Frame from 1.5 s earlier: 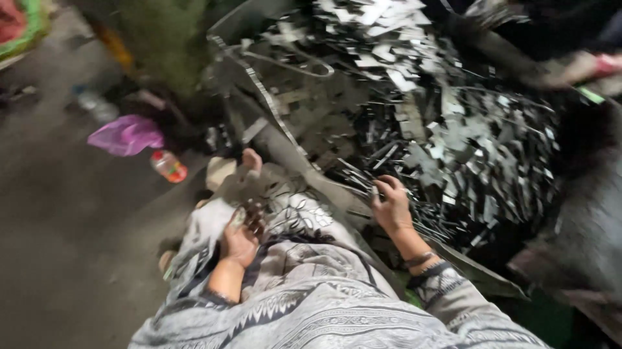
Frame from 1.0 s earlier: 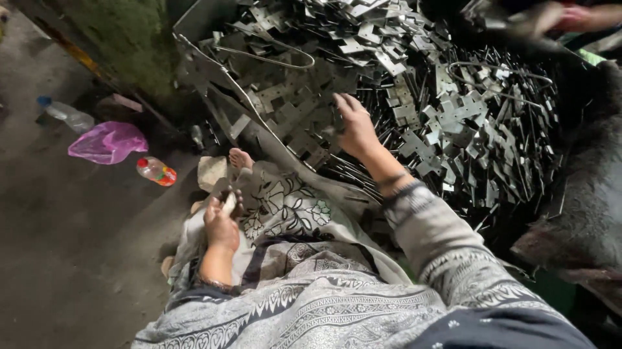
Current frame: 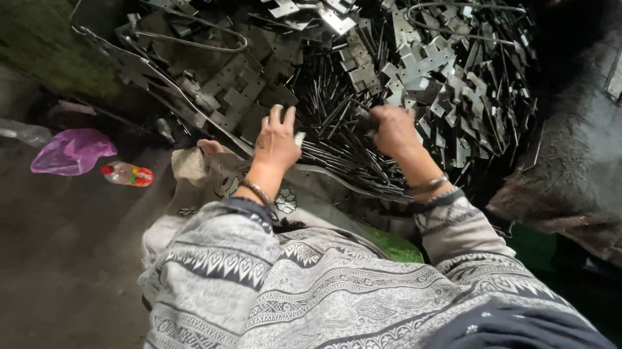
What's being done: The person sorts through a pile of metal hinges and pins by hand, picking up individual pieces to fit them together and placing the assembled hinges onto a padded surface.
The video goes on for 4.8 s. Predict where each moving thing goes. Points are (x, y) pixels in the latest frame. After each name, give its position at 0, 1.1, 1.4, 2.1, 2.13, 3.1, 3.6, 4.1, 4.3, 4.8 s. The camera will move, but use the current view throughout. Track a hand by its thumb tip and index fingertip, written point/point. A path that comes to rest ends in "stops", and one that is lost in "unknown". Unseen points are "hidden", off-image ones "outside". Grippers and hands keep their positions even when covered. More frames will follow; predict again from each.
steel hinge leaf: (365, 118) (383, 151) (420, 139) (370, 126) (364, 128) (345, 82) (353, 123) (437, 111) outside (574, 137)
steel hinge leaf: hidden (296, 127) (343, 107) (334, 107) stops
steel hinge leaf: hidden hidden hidden (288, 115) (281, 110) (315, 131) (315, 147) (433, 113) outside (582, 139)
left hand: (302, 135)/(291, 109) (301, 125)/(296, 119) (337, 93)/(334, 90) (250, 90)/(257, 89) (242, 92)/(255, 88) (337, 137)/(329, 114) (318, 136)/(328, 123) (321, 117)/(298, 92) (260, 113)/(231, 80) (266, 116)/(261, 104)
right hand: (377, 133)/(372, 113) (393, 154)/(394, 148) (435, 133)/(428, 132) (396, 140)/(383, 125) (391, 140)/(377, 126) (358, 108)/(353, 92) (365, 141)/(353, 116) (458, 142)/(455, 119) (581, 143)/(592, 122) (412, 145)/(427, 123)

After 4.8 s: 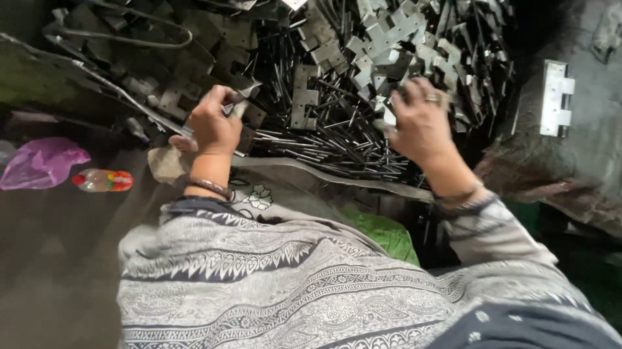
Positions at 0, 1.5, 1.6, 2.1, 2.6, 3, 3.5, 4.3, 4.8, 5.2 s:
steel hinge leaf: (243, 97) (307, 140) (300, 136) (257, 115) (321, 126) (385, 118) (470, 99) (549, 83) (596, 134) (596, 134)
steel hinge leaf: hidden (355, 151) (361, 153) (374, 109) (336, 142) (391, 121) (476, 103) (552, 86) (601, 137) (601, 137)
steel hinge leaf: hidden hidden hidden hidden hidden hidden (290, 102) (256, 131) (287, 132) (281, 141)
left hand: (237, 109)/(229, 98) (296, 132)/(300, 130) (299, 132)/(300, 134) (283, 113)/(289, 102) (343, 130)/(349, 118) (298, 136)/(305, 115) (255, 90)/(260, 76) (215, 94)/(227, 73) (276, 138)/(277, 125) (276, 145)/(282, 140)
right hand: (390, 124)/(403, 99) (383, 162)/(369, 139) (389, 158)/(377, 137) (399, 130)/(391, 109) (355, 156)/(343, 129) (410, 136)/(395, 113) (474, 133)/(472, 104) (546, 131)/(558, 100) (503, 105)/(520, 83) (403, 72)/(410, 53)

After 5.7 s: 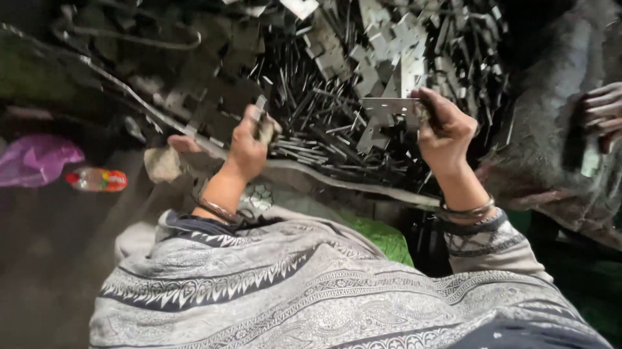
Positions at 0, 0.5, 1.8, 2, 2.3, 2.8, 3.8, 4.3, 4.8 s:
steel hinge leaf: (260, 116) (242, 125) (603, 128) (582, 133) (582, 133) (582, 133) hidden hidden hidden
steel hinge leaf: (391, 110) (371, 99) (604, 130) (588, 135) (588, 135) (588, 135) hidden hidden hidden
steel hinge leaf: hidden hidden (258, 116) (276, 111) (213, 106) (295, 129) (331, 155) (450, 135) (580, 112)
steel hinge leaf: hidden hidden hidden hidden (442, 111) (403, 140) (345, 166) (460, 141) (586, 115)
left hand: (267, 123)/(272, 124) (280, 143)/(272, 99) (243, 130)/(248, 121) (257, 110)/(252, 103) (169, 82)/(177, 65) (298, 126)/(298, 123) (328, 128)/(344, 137) (248, 129)/(255, 124) (249, 99)/(238, 92)
right hand: (416, 110)/(418, 90) (392, 132)/(391, 114) (576, 147)/(611, 125) (464, 132)/(483, 110) (424, 140)/(426, 118) (409, 135)/(412, 122) (345, 179)/(341, 145) unknown

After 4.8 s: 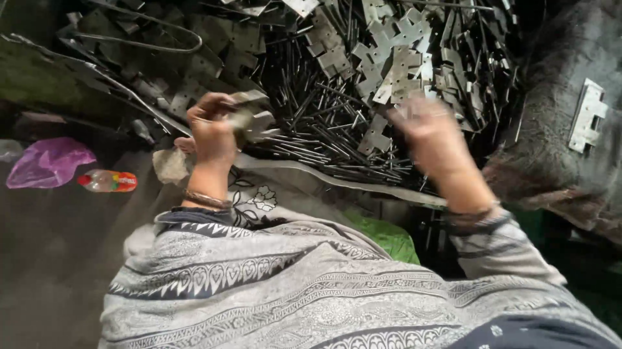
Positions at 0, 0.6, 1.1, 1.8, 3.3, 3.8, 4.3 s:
steel hinge leaf: (249, 114) (287, 146) (283, 129) (304, 142) (577, 121) (577, 121) hidden
steel hinge leaf: hidden (365, 134) (405, 121) (318, 155) (584, 122) (584, 122) hidden
steel hinge leaf: hidden hidden hidden hidden (226, 86) (298, 131) (279, 107)
steel hinge leaf: hidden hidden hidden hidden (430, 109) (401, 124) (384, 150)
left hand: (247, 107)/(237, 101) (284, 148)/(294, 142) (276, 128)/(284, 123) (310, 126)/(327, 135) (190, 70)/(202, 68) (289, 128)/(292, 125) (274, 114)/(278, 105)
right hand: (421, 133)/(393, 112) (378, 132)/(371, 121) (414, 117)/(417, 109) (333, 170)/(317, 139) (426, 127)/(428, 104) (432, 104)/(427, 110) (400, 134)/(395, 131)

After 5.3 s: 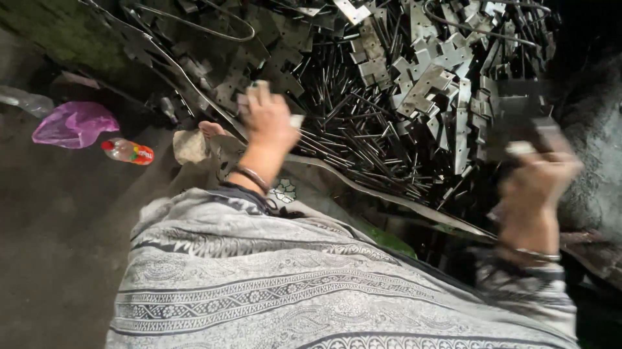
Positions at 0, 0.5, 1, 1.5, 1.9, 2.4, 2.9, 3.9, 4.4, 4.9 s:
steel hinge leaf: (513, 118) (597, 156) (597, 156) (597, 156) hidden hidden hidden hidden hidden hidden
steel hinge leaf: (518, 122) (602, 158) (602, 158) (602, 158) hidden hidden hidden hidden hidden hidden
steel hinge leaf: hidden hidden hidden hidden (266, 93) (301, 116) (320, 122) (330, 147) (363, 128) (611, 123)
steel hinge leaf: hidden hidden hidden hidden (446, 125) (376, 123) (371, 117) (394, 103) (367, 118) (613, 125)
left hand: (301, 118)/(276, 98) (268, 128)/(246, 108) (271, 133)/(251, 108) (267, 108)/(228, 68) (263, 112)/(239, 69) (286, 116)/(288, 119) (303, 125)/(314, 111) (342, 132)/(352, 116) (367, 147)/(365, 124) (256, 115)/(261, 112)
right hand: (517, 155)/(525, 139) (541, 139)/(561, 125) (423, 121)/(434, 99) (430, 143)/(423, 118) (472, 109)/(470, 105) (395, 144)/(385, 119) (385, 144)/(386, 119) (399, 136)/(391, 134) (387, 147)/(383, 114) (583, 160)/(621, 131)

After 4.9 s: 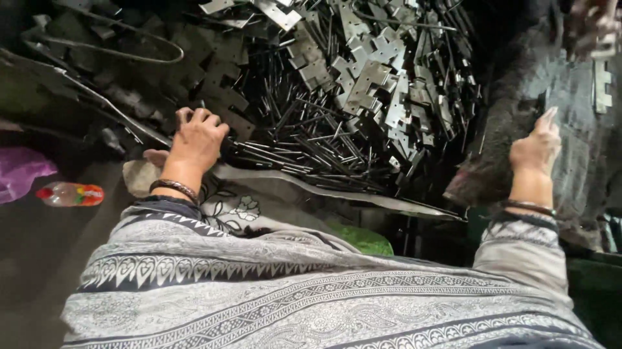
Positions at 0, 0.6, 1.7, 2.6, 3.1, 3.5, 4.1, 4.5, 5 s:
steel hinge leaf: (547, 102) (536, 127) hidden hidden hidden hidden hidden hidden hidden
steel hinge leaf: (549, 104) (543, 129) hidden hidden hidden hidden hidden hidden hidden
steel hinge leaf: hidden (235, 124) (209, 116) (255, 155) (348, 121) (562, 108) (548, 123) (548, 123) hidden
steel hinge leaf: hidden (373, 79) (305, 107) (304, 88) (357, 123) (565, 110) (554, 124) (554, 124) hidden
steel hinge leaf: hidden hidden (278, 138) (278, 138) (283, 136) (286, 135) (278, 111) (248, 137) (236, 116)
steel hinge leaf: hidden hidden hidden hidden hidden hidden (354, 95) (382, 94) (374, 128)
left hand: (216, 138)/(221, 134) (225, 136)/(219, 124) (155, 89)/(162, 62) (238, 132)/(262, 124) (321, 137)/(316, 116) (307, 163)/(306, 129) (275, 110)/(277, 97) (234, 117)/(234, 86) (221, 112)/(209, 108)
right hand: (531, 138)/(558, 108) (365, 92)/(382, 53) (338, 116)/(324, 104) (321, 115)/(311, 86) (377, 139)/(367, 116) (547, 139)/(580, 110) (369, 112)/(358, 92) (397, 75)/(396, 56) (392, 127)/(393, 112)

